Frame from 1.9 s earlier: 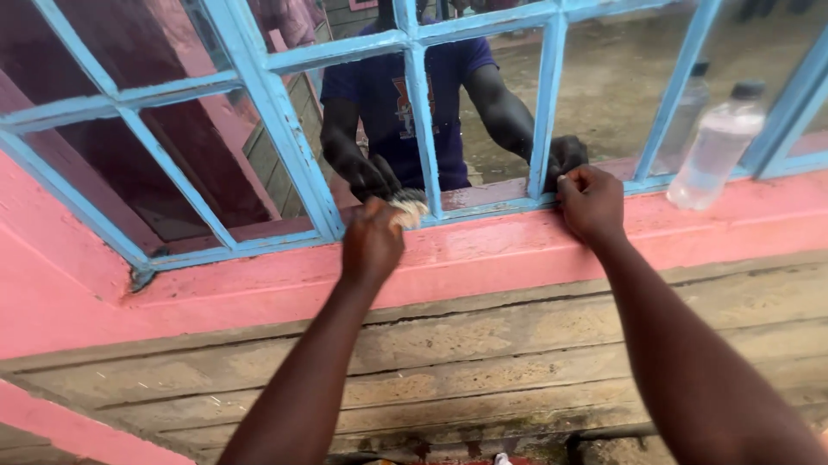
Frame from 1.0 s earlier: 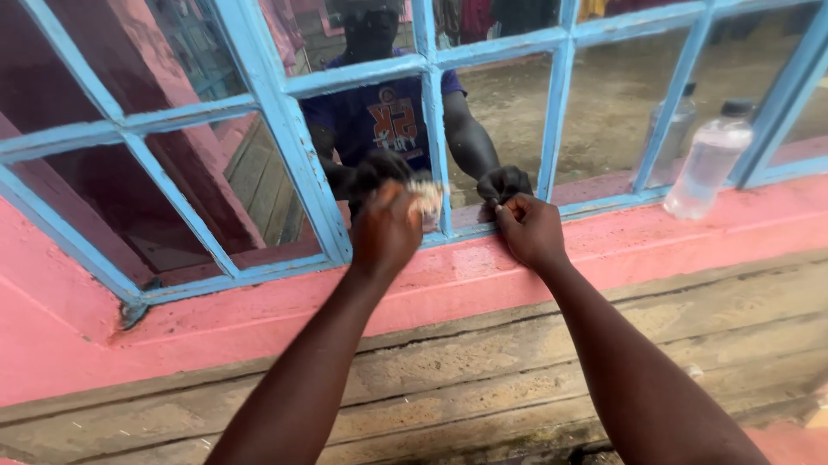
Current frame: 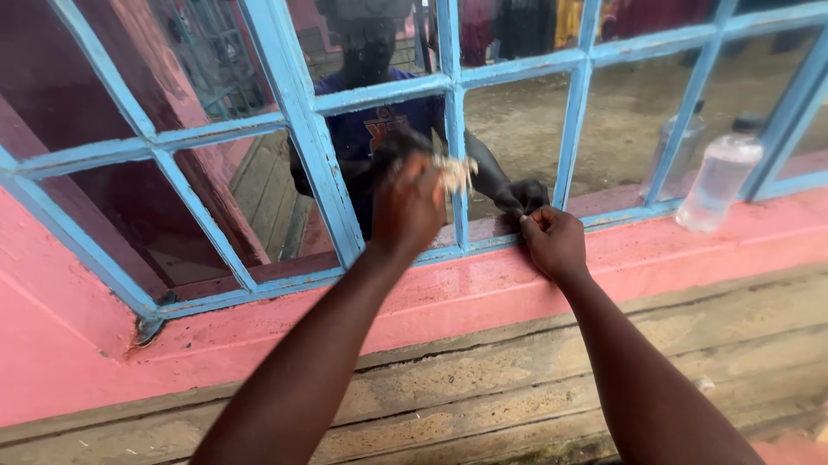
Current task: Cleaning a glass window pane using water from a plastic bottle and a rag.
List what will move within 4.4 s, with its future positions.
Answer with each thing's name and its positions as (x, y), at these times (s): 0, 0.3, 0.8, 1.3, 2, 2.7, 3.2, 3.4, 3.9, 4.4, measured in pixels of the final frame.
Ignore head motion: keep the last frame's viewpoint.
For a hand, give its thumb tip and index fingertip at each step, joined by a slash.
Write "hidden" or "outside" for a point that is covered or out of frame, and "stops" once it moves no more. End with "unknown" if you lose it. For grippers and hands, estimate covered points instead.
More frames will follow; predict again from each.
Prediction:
frayed off-white rag: (452, 173) (438, 111) (439, 227) (403, 168) (377, 139) (401, 224) (402, 182) (424, 251) (399, 126) (441, 249)
left hand: (437, 186)/(442, 174) (417, 125)/(424, 110) (421, 231)/(426, 226) (383, 188)/(383, 173) (355, 158)/(360, 140) (386, 235)/(385, 227) (387, 199)/(383, 188) (414, 263)/(414, 251) (376, 134)/(377, 119) (429, 255)/(428, 246)

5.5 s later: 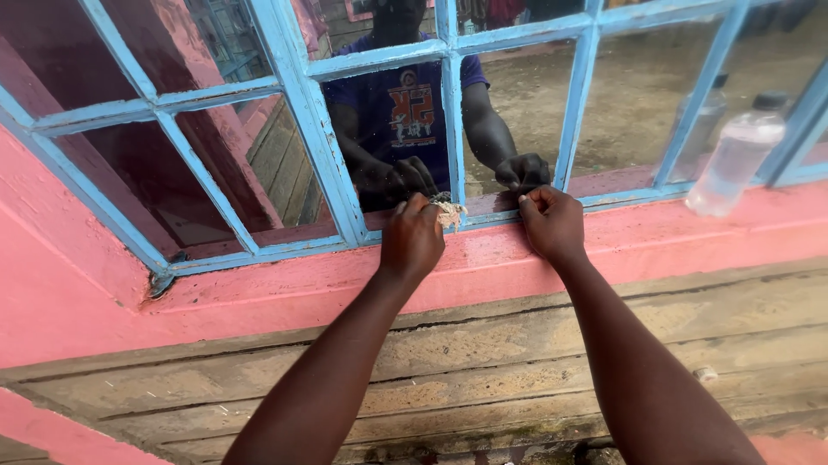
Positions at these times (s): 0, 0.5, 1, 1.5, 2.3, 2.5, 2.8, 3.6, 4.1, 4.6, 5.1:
frayed off-white rag: (446, 214) (425, 80) (446, 218) (401, 226) (352, 232) (349, 230) (342, 227) (386, 196) (362, 203) (364, 218) (349, 223)
left hand: (434, 220)/(436, 212) (407, 103)/(407, 79) (434, 225)/(439, 219) (377, 235)/(389, 224) (330, 255)/(337, 227) (311, 248)/(303, 221) (331, 247)/(338, 231) (320, 225)/(284, 184) (327, 220)/(313, 178) (327, 211)/(314, 173) (321, 215)/(307, 177)
right hand: (523, 197)/(528, 207) (524, 197)/(530, 208) (525, 198)/(530, 207) (516, 200)/(516, 196) (364, 240)/(366, 227) (360, 236)/(366, 228) (353, 239)/(357, 227) (385, 207)/(396, 194) (374, 217)/(364, 198) (377, 225)/(368, 210) (362, 231)/(354, 216)

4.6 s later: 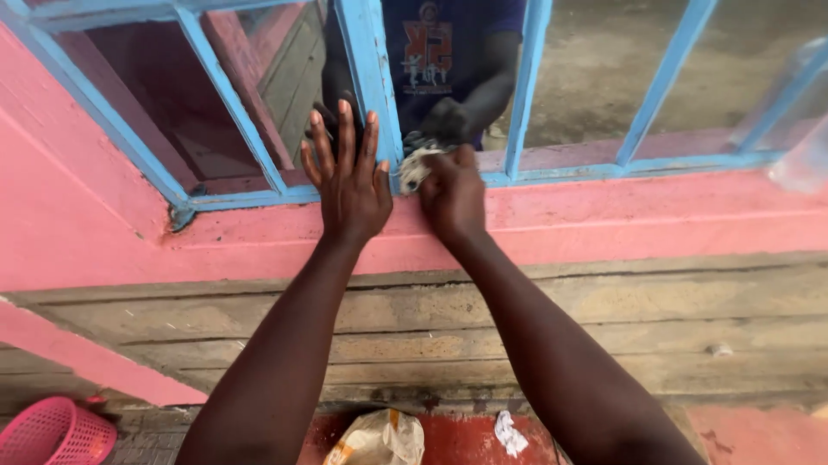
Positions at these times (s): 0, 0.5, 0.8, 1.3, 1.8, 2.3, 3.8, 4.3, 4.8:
frayed off-white rag: (418, 169) (402, 173) (410, 135) (396, 140) (465, 159) (440, 168) (426, 172) (450, 164) (472, 155)
left hand: (380, 158)/(369, 113) (373, 162)/(363, 116) (369, 164)/(362, 120) (360, 158)/(355, 115) (359, 159)/(355, 115) (395, 182)/(420, 159) (392, 183)/(416, 170) (378, 167)/(373, 120) (376, 164)/(360, 115)
right hand: (431, 178)/(422, 161) (416, 184)/(409, 166) (424, 150)/(423, 124) (404, 154)/(411, 133) (470, 169)/(481, 154) (447, 180)/(457, 166) (409, 184)/(435, 166) (442, 174)/(469, 162) (474, 164)/(493, 152)

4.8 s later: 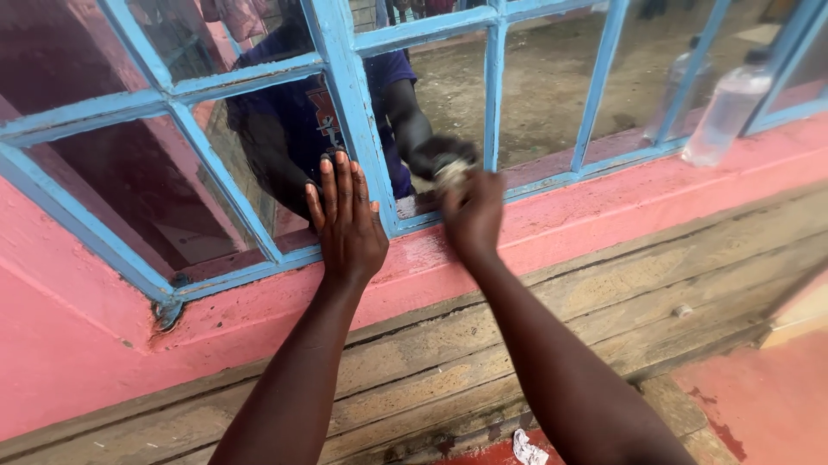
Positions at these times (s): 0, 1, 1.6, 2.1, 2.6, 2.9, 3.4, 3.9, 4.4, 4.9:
frayed off-white rag: (453, 178) (404, 162) (373, 69) (458, 108) (464, 93) (468, 163) (453, 164) (433, 114) (415, 122) (410, 200)
right hand: (456, 186)/(471, 172) (405, 177)/(414, 158) (380, 86)/(382, 55) (459, 128)/(468, 113) (468, 110)/(480, 93) (468, 172)/(484, 166) (453, 176)/(466, 164) (430, 131)/(445, 116) (422, 141)/(419, 123) (424, 214)/(419, 202)

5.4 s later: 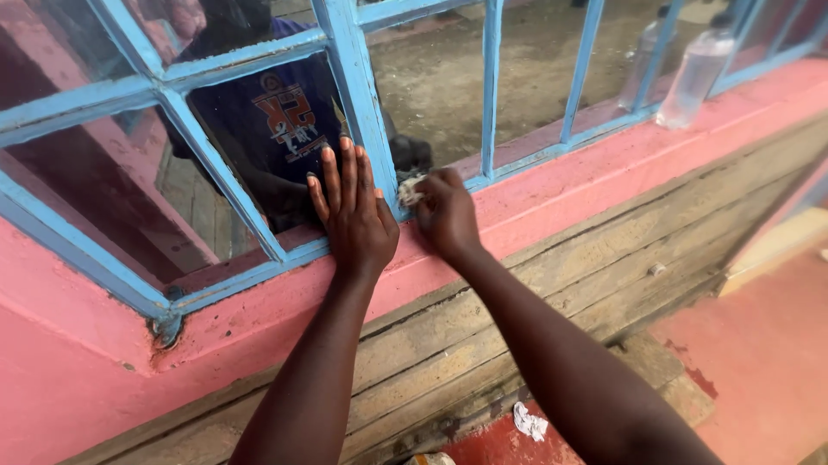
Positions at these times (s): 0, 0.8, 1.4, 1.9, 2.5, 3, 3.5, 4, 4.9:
frayed off-white rag: (411, 191) (415, 125) (442, 143) (460, 142) (455, 152) (453, 166) (440, 175) (454, 162) (460, 169)
right hand: (428, 206)/(421, 193) (424, 141)/(429, 123) (450, 150)/(449, 136) (464, 155)/(466, 143) (464, 164)/(462, 152) (463, 178)/(463, 166) (449, 185)/(450, 173) (457, 176)/(462, 163) (462, 184)/(467, 167)

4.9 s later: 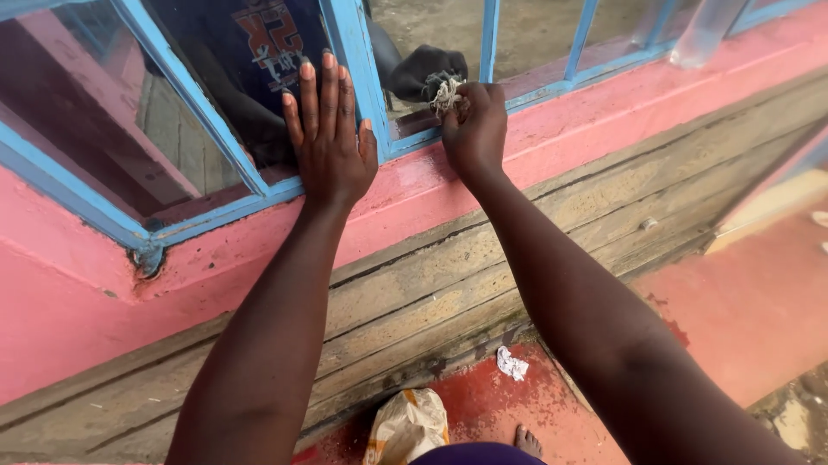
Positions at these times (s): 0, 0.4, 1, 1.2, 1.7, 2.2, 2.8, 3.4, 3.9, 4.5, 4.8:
frayed off-white rag: (448, 97) (446, 89) (411, 123) (441, 89) (422, 102) (436, 108) (424, 113) (401, 62) (404, 45) (369, 46) outside
left hand: (367, 120)/(340, 67) (364, 117)/(337, 65) (367, 118)/(340, 64) (366, 120)/(339, 67) (365, 122)/(339, 71) (365, 125)/(339, 74) (365, 123)/(338, 72) (364, 123)/(337, 72) (362, 120)/(339, 69) (337, 66)/outside outside
right hand: (449, 114)/(455, 94) (450, 105)/(456, 87) (428, 125)/(430, 106) (440, 102)/(445, 73) (435, 115)/(430, 98) (448, 119)/(444, 103) (439, 120)/(438, 99) (408, 79)/(406, 60) (412, 67)/(409, 46) (384, 60)/(376, 47) outside

